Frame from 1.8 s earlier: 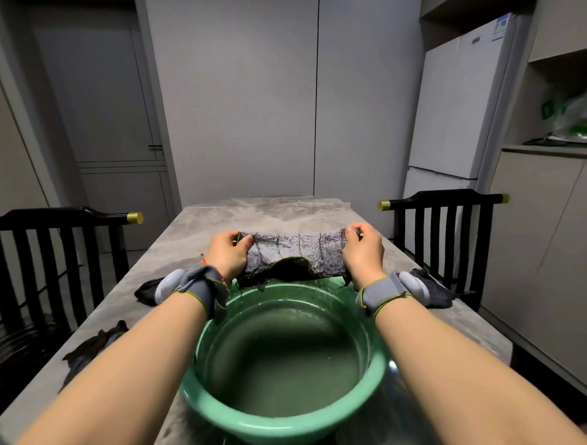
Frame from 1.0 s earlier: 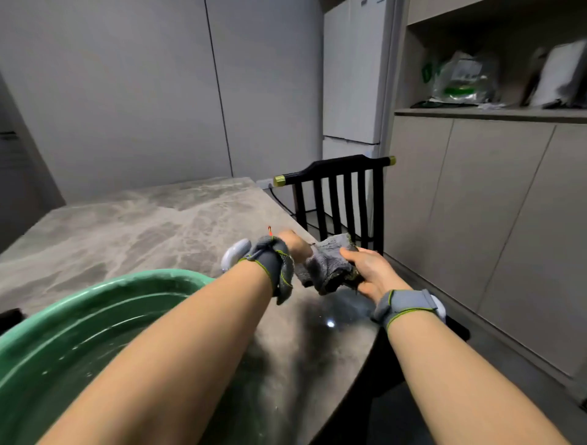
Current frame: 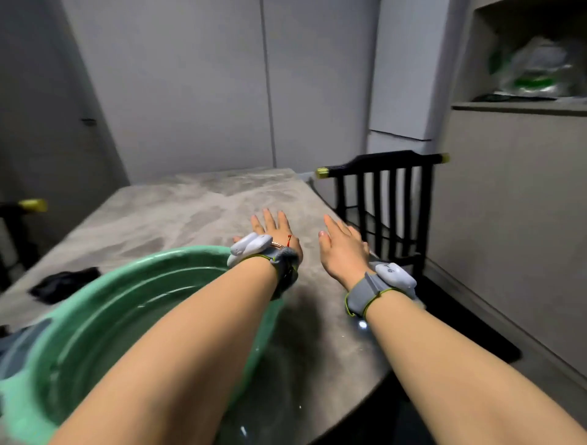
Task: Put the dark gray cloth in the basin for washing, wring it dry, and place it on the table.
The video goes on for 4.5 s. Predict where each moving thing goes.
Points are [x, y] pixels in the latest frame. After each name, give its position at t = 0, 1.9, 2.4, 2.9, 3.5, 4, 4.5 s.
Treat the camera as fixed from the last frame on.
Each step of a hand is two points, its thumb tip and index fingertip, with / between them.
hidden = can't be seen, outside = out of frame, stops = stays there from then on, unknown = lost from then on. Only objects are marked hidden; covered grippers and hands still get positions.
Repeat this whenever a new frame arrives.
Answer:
dark gray cloth: [7, 345] [215, 328] [212, 314] [212, 309] [200, 295] [209, 310] [186, 297]
left hand: [291, 234]/[278, 210] [170, 305]/[170, 298] [178, 320]/[180, 307] [168, 313]/[173, 314] [122, 248]/[126, 256] [177, 307]/[175, 315] [140, 239]/[133, 263]
right hand: [323, 231]/[327, 214] [186, 315]/[198, 295] [197, 319]/[201, 295] [196, 321]/[200, 316] [195, 253]/[199, 255] [190, 314]/[199, 293] [132, 257]/[135, 266]

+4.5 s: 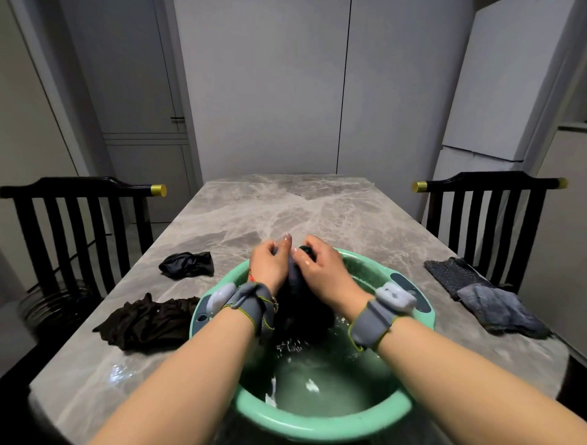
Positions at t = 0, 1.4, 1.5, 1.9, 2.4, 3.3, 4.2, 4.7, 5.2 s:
dark gray cloth: [299, 294] [314, 298] [310, 282] [297, 276] [303, 288] [311, 306] [302, 298] [311, 310] [303, 311]
left hand: [287, 233]/[285, 255] [290, 271]/[282, 285] [293, 257]/[302, 284] [280, 245]/[288, 260] [289, 256]/[291, 270] [300, 299]/[290, 304] [301, 254]/[317, 262] [298, 283]/[286, 291] [285, 300]/[281, 306]
right hand: [290, 250]/[301, 259] [316, 255]/[313, 266] [320, 240]/[316, 246] [280, 254]/[292, 246] [287, 249]/[296, 266] [314, 307]/[319, 300] [290, 251]/[294, 263] [301, 271]/[315, 290] [310, 302]/[323, 300]

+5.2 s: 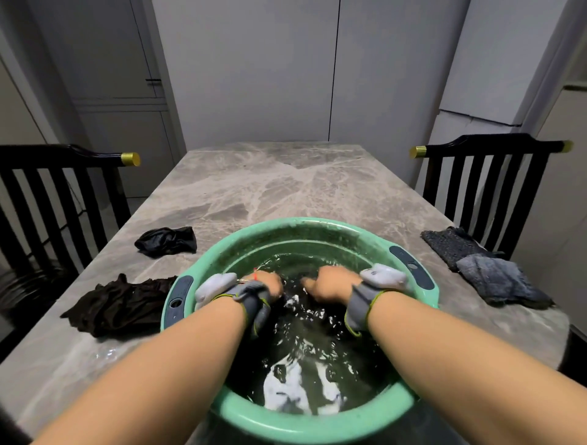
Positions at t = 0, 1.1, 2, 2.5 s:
dark gray cloth: [293, 289] [304, 308] [282, 262] [308, 297]
left hand: [274, 277]/[269, 284] [274, 287]/[268, 273] [282, 235]/[301, 241] [292, 271]/[277, 262]
right hand: [301, 279]/[315, 276] [309, 308]/[329, 295] [268, 227]/[278, 229] [309, 264]/[322, 246]

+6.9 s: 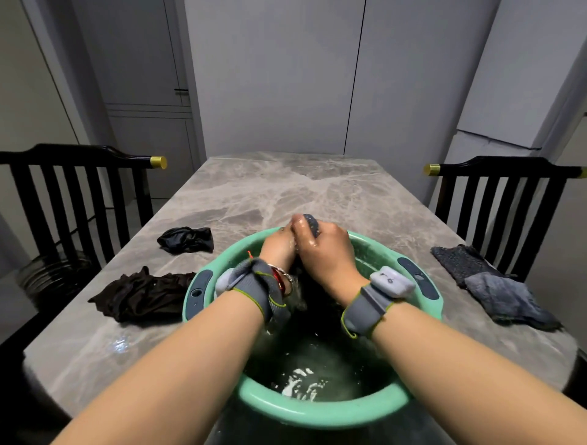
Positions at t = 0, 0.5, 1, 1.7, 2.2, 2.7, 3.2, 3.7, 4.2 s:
dark gray cloth: [305, 261] [315, 303] [319, 289] [304, 252] [307, 264] [309, 274] [308, 236] [311, 243] [314, 250]
left hand: [299, 219]/[297, 229] [294, 284]/[282, 286] [307, 269]/[298, 254] [331, 178]/[328, 202] unknown
right hand: [294, 210]/[299, 241] [303, 273]/[325, 251] [336, 244]/[327, 254] [358, 147]/[349, 154] unknown

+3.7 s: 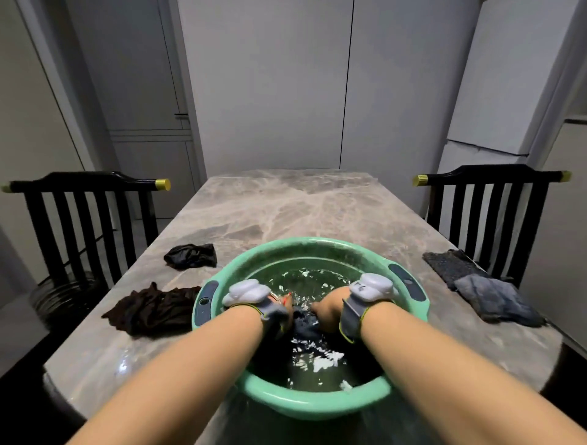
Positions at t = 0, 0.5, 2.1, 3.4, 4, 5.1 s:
dark gray cloth: [305, 253] [308, 259] [307, 306] [312, 256] [316, 263] [327, 285]

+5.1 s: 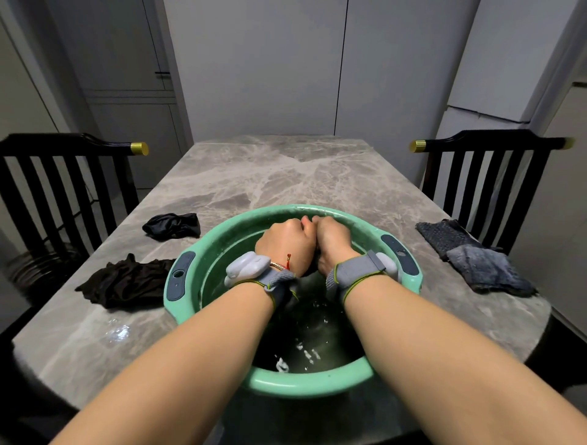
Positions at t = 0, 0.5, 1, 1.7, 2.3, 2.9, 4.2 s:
dark gray cloth: [315, 255] [297, 224] [307, 230] [298, 212] [303, 138] [346, 178] [276, 165]
left hand: [304, 212]/[298, 235] [285, 190]/[308, 210] [307, 194]/[299, 210] [292, 194]/[287, 213] [274, 22]/[287, 52] [338, 148]/[340, 162] [191, 104]/[185, 99]
right hand: [309, 221]/[310, 225] [286, 168]/[292, 192] [305, 216]/[306, 216] [314, 191]/[316, 193] [296, 127]/[292, 141] [345, 139]/[333, 151] [368, 151]/[362, 124]

